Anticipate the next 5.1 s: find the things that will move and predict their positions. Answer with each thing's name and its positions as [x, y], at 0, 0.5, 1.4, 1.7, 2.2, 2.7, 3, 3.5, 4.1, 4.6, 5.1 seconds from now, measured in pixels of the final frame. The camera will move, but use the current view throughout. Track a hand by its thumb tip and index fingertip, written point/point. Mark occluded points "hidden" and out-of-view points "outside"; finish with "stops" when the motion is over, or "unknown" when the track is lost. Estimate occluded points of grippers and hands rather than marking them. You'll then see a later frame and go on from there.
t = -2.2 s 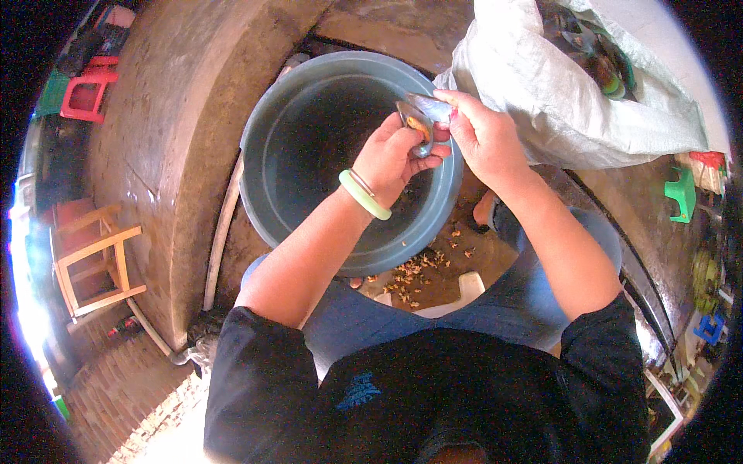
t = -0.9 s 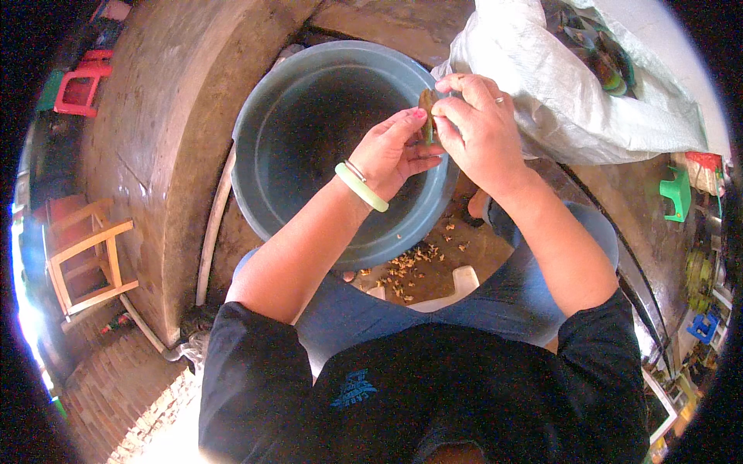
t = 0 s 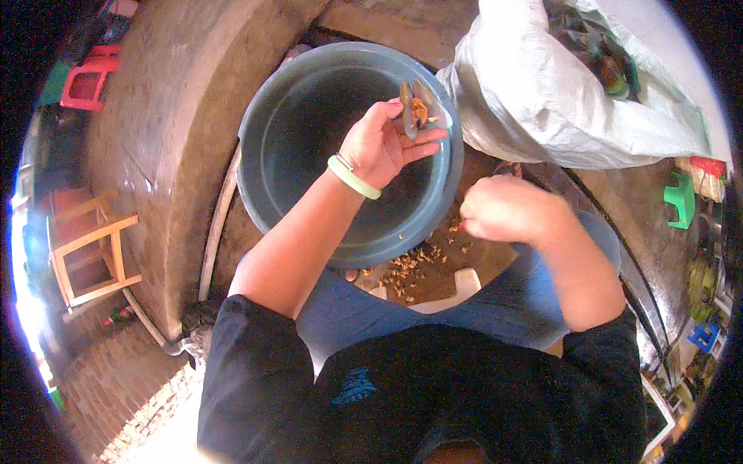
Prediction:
green mussel: [417, 109] [538, 26] hidden hidden hidden hidden hidden hidden hidden hidden hidden
green mussel: hidden hidden hidden hidden hidden [402, 122] [406, 118] [407, 110] [414, 108] stops
left hand: [396, 103]/[423, 102] [505, 5]/[514, 10] [395, 142]/[377, 130] [418, 160]/[395, 147] [410, 169]/[401, 155] [402, 132]/[394, 106] [409, 134]/[401, 104] [410, 132]/[404, 97] [403, 126]/[403, 91] [416, 122]/[409, 92] [423, 129]/[412, 89]
right hand: [472, 227]/[483, 222] [459, 220]/[462, 208] [453, 192]/[461, 181] [452, 192]/[459, 181] [449, 192]/[456, 178] [427, 135]/[415, 109] [427, 123]/[426, 106] [429, 123]/[420, 91] [422, 127]/[427, 104] [429, 132]/[426, 93] [431, 124]/[429, 115]

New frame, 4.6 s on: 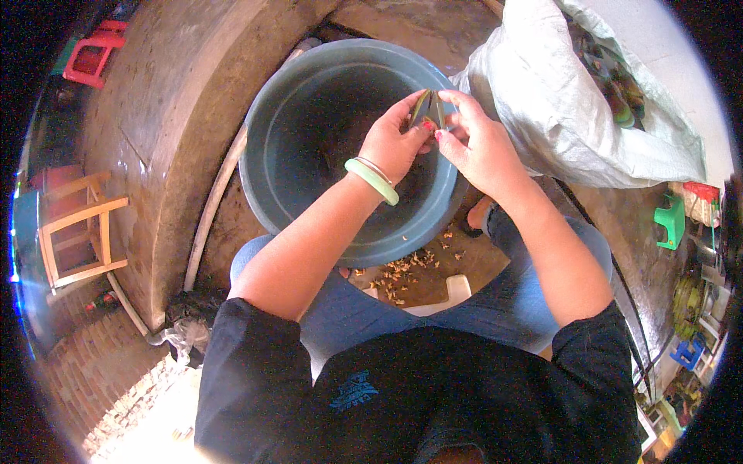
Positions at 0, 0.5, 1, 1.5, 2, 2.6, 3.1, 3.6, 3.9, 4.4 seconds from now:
green mussel: [428, 110] [431, 114] [438, 118] [437, 122] [446, 123] [438, 114] [583, 45] hidden hidden hidden
left hand: [430, 127]/[425, 96] [437, 134]/[429, 93] [432, 140]/[429, 93] [431, 114]/[448, 102] [437, 116]/[455, 102] [421, 107]/[439, 98] [560, 18]/[561, 19] [395, 108]/[389, 112] [409, 182]/[401, 167] [406, 170]/[415, 159]
right hand: [443, 137]/[444, 99] [446, 130]/[445, 121] [447, 137]/[452, 126] [448, 124]/[452, 120] [461, 116]/[450, 121] [474, 176]/[470, 172] [452, 237]/[456, 235] [482, 196]/[485, 199] stops

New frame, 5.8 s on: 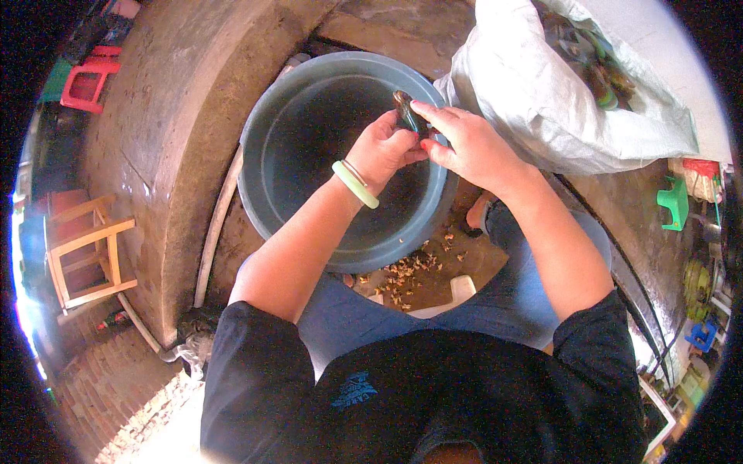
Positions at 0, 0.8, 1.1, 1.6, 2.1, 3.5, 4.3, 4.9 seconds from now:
left hand: [415, 128]/[422, 114] [414, 133]/[422, 112] [416, 130]/[424, 113] [424, 134]/[427, 125] [421, 130]/[423, 124] [429, 139]/[442, 146] [417, 132]/[428, 118] [420, 128]/[419, 109]
right hand: [429, 146]/[418, 103] [426, 147]/[415, 103] [436, 147]/[417, 104] [427, 153]/[411, 113] [431, 141]/[420, 90] [427, 160]/[420, 124] [449, 129]/[444, 105] [439, 129]/[434, 119]

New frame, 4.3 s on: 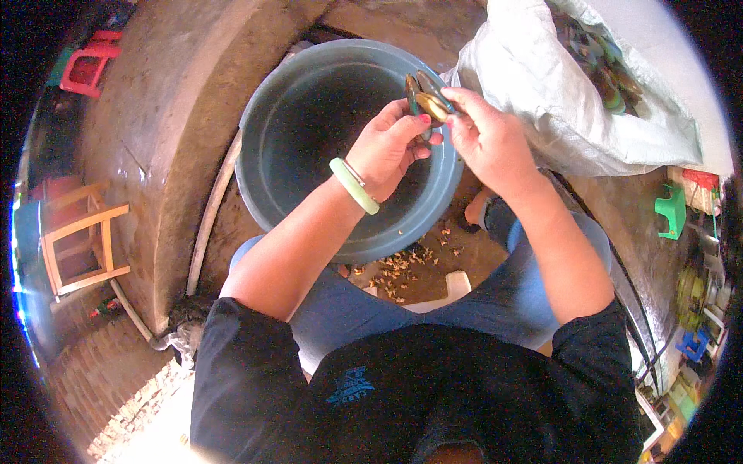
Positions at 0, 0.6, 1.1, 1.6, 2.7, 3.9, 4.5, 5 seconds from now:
green mussel: [427, 100] [420, 103] [431, 110] [439, 112] [415, 95] [474, 65] hidden hidden
left hand: [422, 122]/[434, 109] [425, 118]/[424, 99] [431, 125]/[432, 106] [424, 115]/[442, 117] [391, 93]/[419, 98] [442, 156]/[442, 113] [365, 150]/[357, 142] [411, 185]/[405, 170]
right hand: [455, 121]/[450, 96] [444, 120]/[440, 110] [447, 125]/[447, 113] [445, 128]/[449, 119] [461, 206]/[466, 195] [532, 67]/[534, 56] [575, 68]/[569, 53] [488, 93]/[483, 85]

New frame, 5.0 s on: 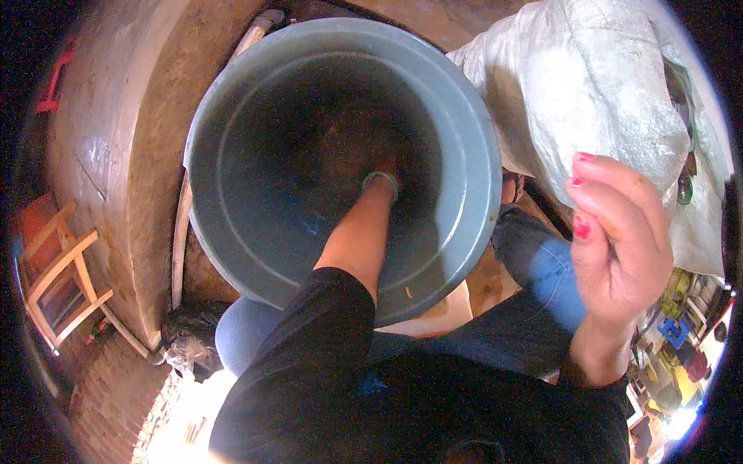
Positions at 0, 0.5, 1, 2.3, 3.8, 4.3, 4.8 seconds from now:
green mussel: hidden [404, 143] [444, 152] [464, 144] [462, 135] [480, 159] [481, 169]
left hand: [405, 174]/[399, 155] [410, 125]/[410, 124] [433, 152]/[441, 148] [471, 182]/[469, 135] [441, 128]/[468, 118] [460, 147]/[472, 125] [474, 161]/[481, 137]
right hand: [587, 205]/[581, 183] [521, 200]/[522, 177] [458, 155]/[460, 120] [478, 170]/[487, 157] [522, 234]/[517, 225] [507, 210]/[513, 196] [503, 196]/[503, 186]

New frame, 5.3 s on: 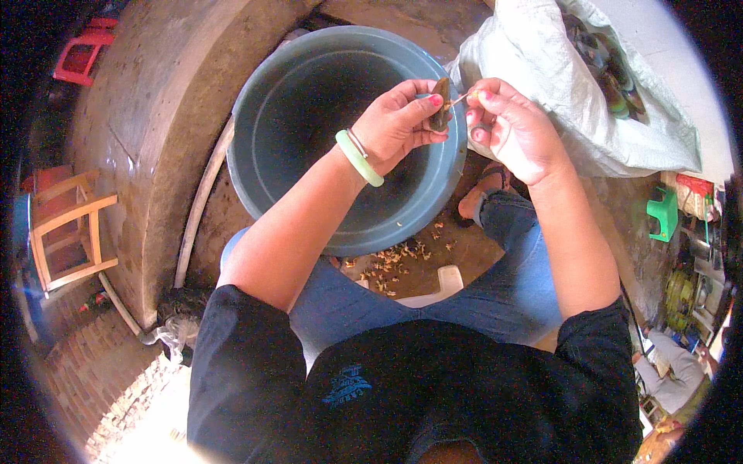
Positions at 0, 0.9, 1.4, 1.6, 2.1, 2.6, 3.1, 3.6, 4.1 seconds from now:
green mussel: [441, 104] [435, 108] [436, 101] [442, 106] [557, 56] hidden hidden hidden hidden
green mussel: hidden hidden hidden hidden hidden hidden hidden [418, 110] [438, 109]
left hand: [433, 98]/[443, 91] [426, 96]/[444, 98] [419, 94]/[438, 89] [428, 100]/[445, 96] [406, 87]/[423, 89] [367, 149]/[357, 136] [413, 173]/[412, 164] [409, 98]/[410, 100] [424, 101]/[435, 105]
right hand: [485, 95]/[476, 91] [514, 77]/[506, 76] [458, 137]/[474, 131] [461, 112]/[470, 96] [581, 75]/[570, 43] [575, 83]/[562, 59] [493, 119]/[474, 107] [463, 115]/[458, 95] [436, 100]/[439, 79]

